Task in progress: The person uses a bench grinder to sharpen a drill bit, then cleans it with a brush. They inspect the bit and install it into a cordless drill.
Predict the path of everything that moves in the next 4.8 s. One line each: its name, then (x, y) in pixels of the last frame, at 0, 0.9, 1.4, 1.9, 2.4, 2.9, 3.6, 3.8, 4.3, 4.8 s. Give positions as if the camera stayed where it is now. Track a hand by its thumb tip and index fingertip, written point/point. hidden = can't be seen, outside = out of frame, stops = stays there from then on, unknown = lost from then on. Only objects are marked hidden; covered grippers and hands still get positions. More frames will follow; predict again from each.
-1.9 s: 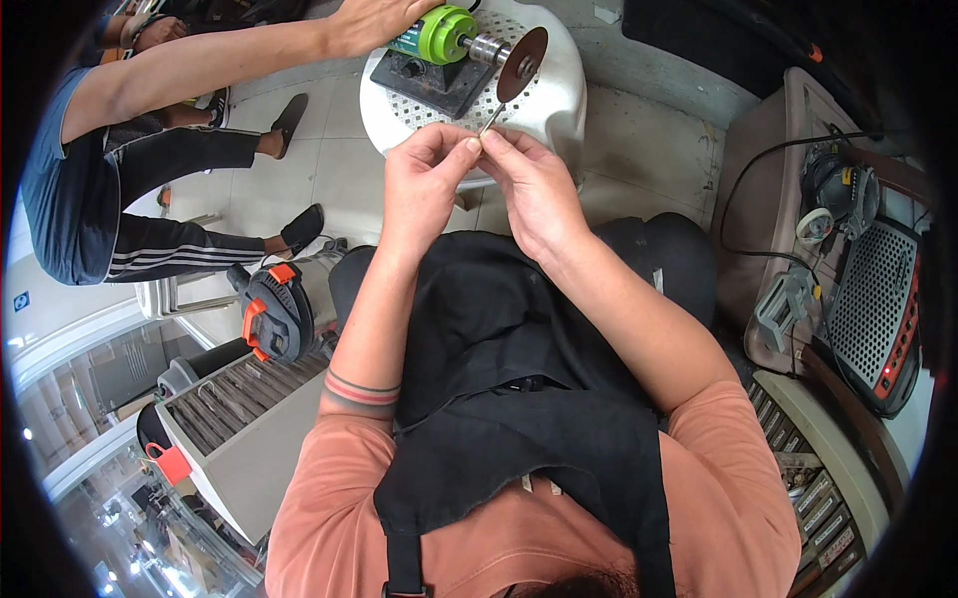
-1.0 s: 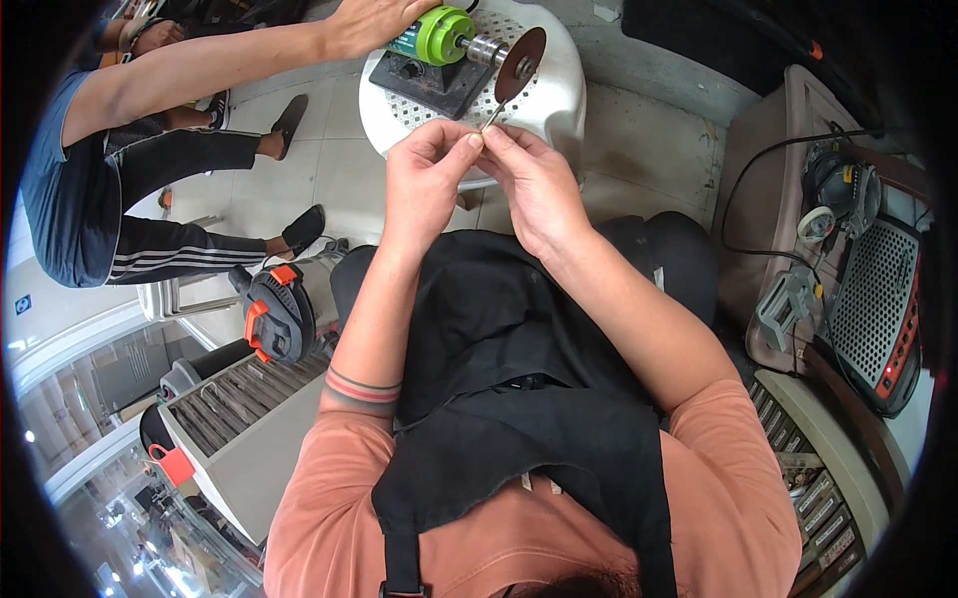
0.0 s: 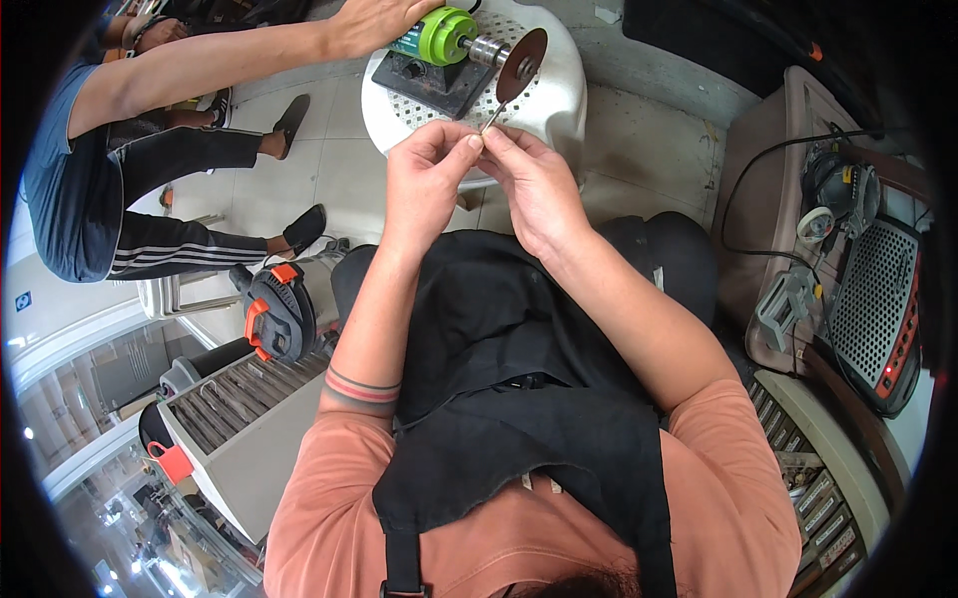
small metal drill bit: (491, 120) (491, 121) (505, 120) (524, 146) (518, 137) (504, 125) (492, 123) stops
left hand: (480, 138)/(482, 138) (479, 141)/(481, 142) (489, 142)/(492, 144) (494, 170)/(494, 162) (499, 164)/(494, 157) (489, 146)/(495, 151) (475, 140)/(482, 143) stops
right hand: (495, 127)/(480, 132) (493, 131)/(478, 136) (508, 132)/(493, 133) (528, 165)/(512, 160) (521, 150)/(510, 148) (504, 139)/(496, 142) (494, 135)/(479, 141) stops

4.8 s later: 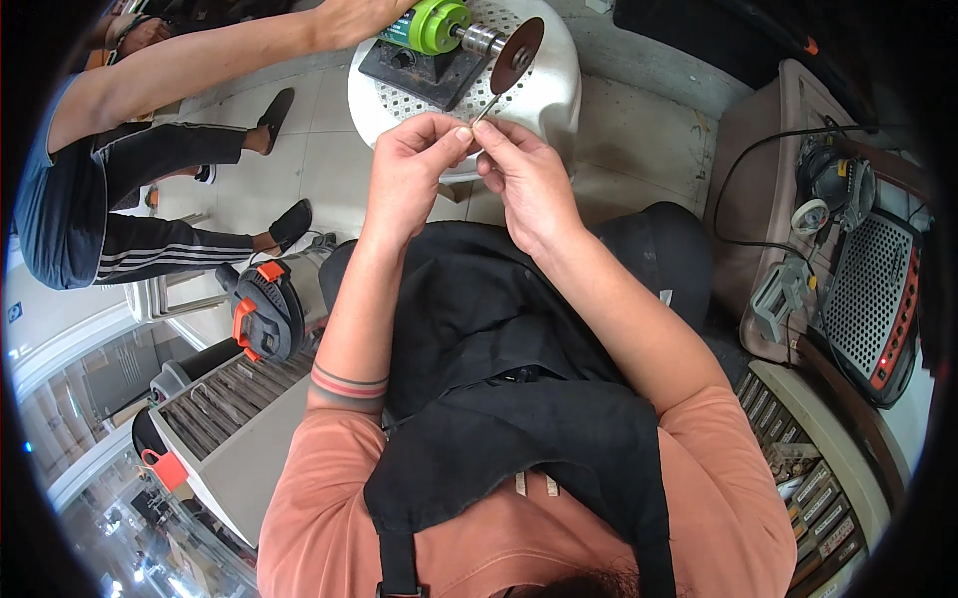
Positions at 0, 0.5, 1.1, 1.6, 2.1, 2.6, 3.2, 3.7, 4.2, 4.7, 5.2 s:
left hand: (466, 130)/(473, 134) (469, 127)/(474, 130) (471, 123)/(477, 127) (466, 132)/(472, 131) (466, 134)/(471, 136) (464, 132)/(470, 135) (465, 132)/(471, 134) (465, 130)/(470, 132) (465, 128)/(470, 132) (467, 126)/(472, 129) (481, 144)/(479, 144)

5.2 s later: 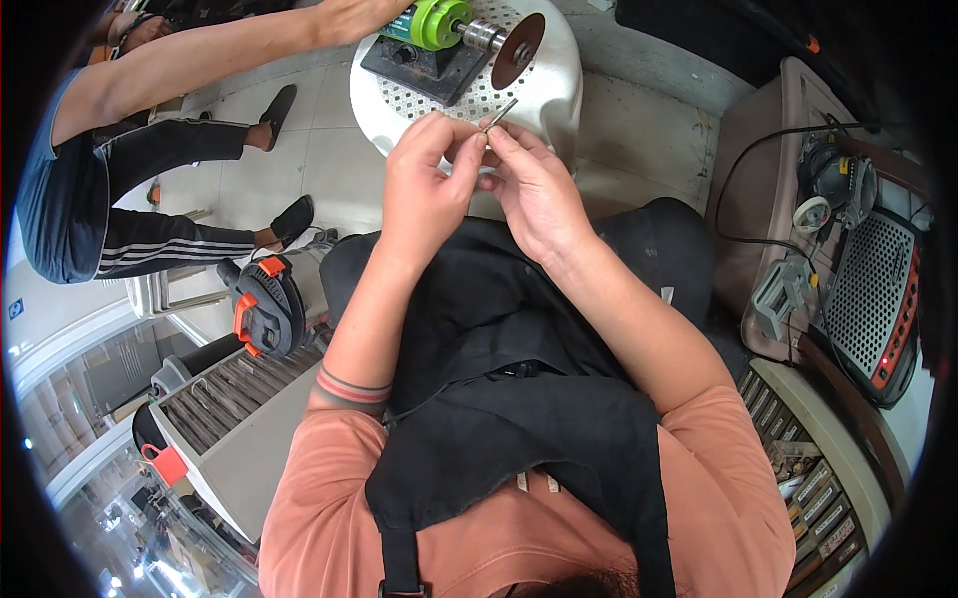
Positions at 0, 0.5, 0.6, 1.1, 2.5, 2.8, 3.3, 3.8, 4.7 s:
left hand: (481, 138)/(479, 138) (479, 137)/(477, 136) (481, 133)/(483, 137) (469, 126)/(474, 131) (470, 126)/(475, 130) (471, 125)/(477, 126) (471, 123)/(477, 125) (472, 119)/(477, 123) (479, 143)/(480, 138)

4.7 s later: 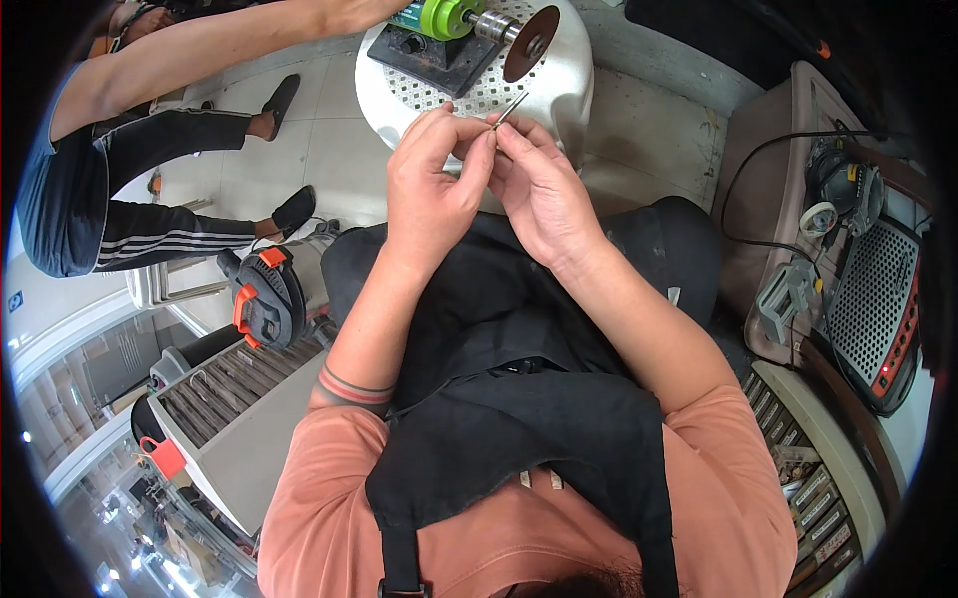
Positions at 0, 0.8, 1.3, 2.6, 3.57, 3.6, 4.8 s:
left hand: (489, 135)/(490, 130) (483, 124)/(489, 127) (486, 127)/(489, 131) (511, 137)/(515, 140) (519, 133)/(524, 140) (520, 133)/(525, 140) (522, 125)/(528, 132)
right hand: (510, 127)/(494, 122) (504, 117)/(488, 123) (507, 119)/(491, 121) (520, 119)/(500, 125) (528, 118)/(506, 122) (529, 118)/(506, 122) (532, 110)/(507, 119)

